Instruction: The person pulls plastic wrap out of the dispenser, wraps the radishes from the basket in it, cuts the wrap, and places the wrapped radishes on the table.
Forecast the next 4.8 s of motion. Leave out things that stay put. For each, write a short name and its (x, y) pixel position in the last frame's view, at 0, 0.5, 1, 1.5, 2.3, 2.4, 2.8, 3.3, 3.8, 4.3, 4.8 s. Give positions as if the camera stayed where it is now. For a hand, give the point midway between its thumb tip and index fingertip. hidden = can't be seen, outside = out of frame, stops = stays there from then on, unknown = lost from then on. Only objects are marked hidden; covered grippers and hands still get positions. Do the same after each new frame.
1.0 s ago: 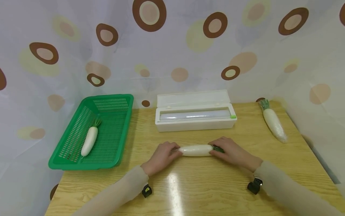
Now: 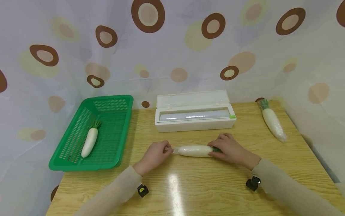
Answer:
left hand: (176, 149) (184, 149) (181, 146) (184, 150) (192, 145) (193, 144) (189, 140) (191, 147) (193, 144) (191, 139) (187, 145)

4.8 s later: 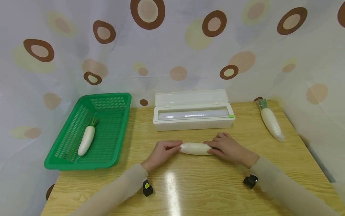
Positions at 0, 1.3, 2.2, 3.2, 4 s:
white radish with green leaves: (198, 149) (192, 147) (191, 146) (192, 147) (192, 154)
left hand: (186, 144) (180, 143) (182, 146) (183, 148) (187, 154)
right hand: (210, 146) (219, 144) (218, 143) (218, 140) (200, 150)

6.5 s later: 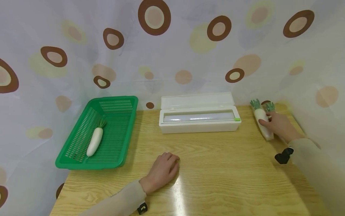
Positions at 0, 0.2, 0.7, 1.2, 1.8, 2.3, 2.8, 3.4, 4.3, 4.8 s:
left hand: (182, 159) (183, 159) (183, 159) (183, 159) (181, 148) (173, 121) (173, 122) (172, 119) stops
right hand: (263, 116) (262, 117) (261, 117) (260, 117) (258, 111) (236, 117) (231, 119) (231, 117) stops

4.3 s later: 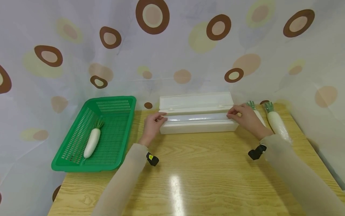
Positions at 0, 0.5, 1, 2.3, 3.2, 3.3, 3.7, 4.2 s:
clear plastic wrap sheet: (197, 118) (197, 118) (198, 113) (199, 114) (199, 110) stops
left hand: (171, 116) (171, 117) (168, 110) (166, 112) (164, 104) (163, 102) (162, 103) (161, 101)
right hand: (229, 116) (231, 115) (234, 108) (237, 108) (241, 99) (242, 97) (242, 97) (245, 96)

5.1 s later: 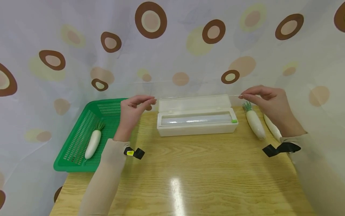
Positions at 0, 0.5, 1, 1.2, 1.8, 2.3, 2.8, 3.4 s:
clear plastic wrap sheet: (197, 107) (199, 125) (200, 146) (200, 151) (200, 153) stops
left hand: (158, 100) (158, 134) (165, 167) (168, 175) (172, 180) stops
right hand: (245, 97) (251, 126) (248, 163) (244, 171) (238, 174) (239, 171) stops

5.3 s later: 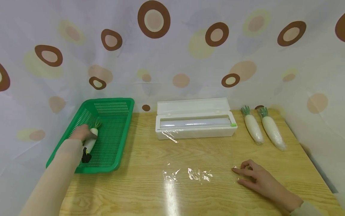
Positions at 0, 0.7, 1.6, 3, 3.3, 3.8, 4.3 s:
white radish with green leaves: (92, 138) (98, 124) (200, 159) (202, 162) stops
left hand: (101, 135) (107, 117) (203, 156) (206, 160) (205, 160) (177, 172) (170, 176)
right hand: (237, 173) (236, 172) (236, 172) (236, 172) (237, 172) (240, 181) (239, 176)

